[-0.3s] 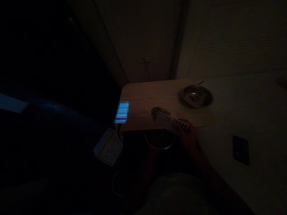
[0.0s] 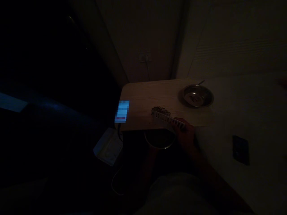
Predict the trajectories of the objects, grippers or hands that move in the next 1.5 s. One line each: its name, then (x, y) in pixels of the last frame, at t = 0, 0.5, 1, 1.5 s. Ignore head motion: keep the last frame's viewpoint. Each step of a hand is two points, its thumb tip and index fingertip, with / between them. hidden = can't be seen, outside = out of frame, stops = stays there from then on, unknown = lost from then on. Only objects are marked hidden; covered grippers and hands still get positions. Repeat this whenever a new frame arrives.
kitchen knife with striped handle: (169, 121) (163, 122) (161, 125) (171, 123)
left hand: (153, 128)/(161, 126) (148, 130)/(158, 124) (145, 131)/(155, 124) (149, 129)/(159, 124)
right hand: (172, 123)/(172, 121) (167, 124)/(166, 122) (166, 126)/(165, 125) (175, 125)/(175, 124)

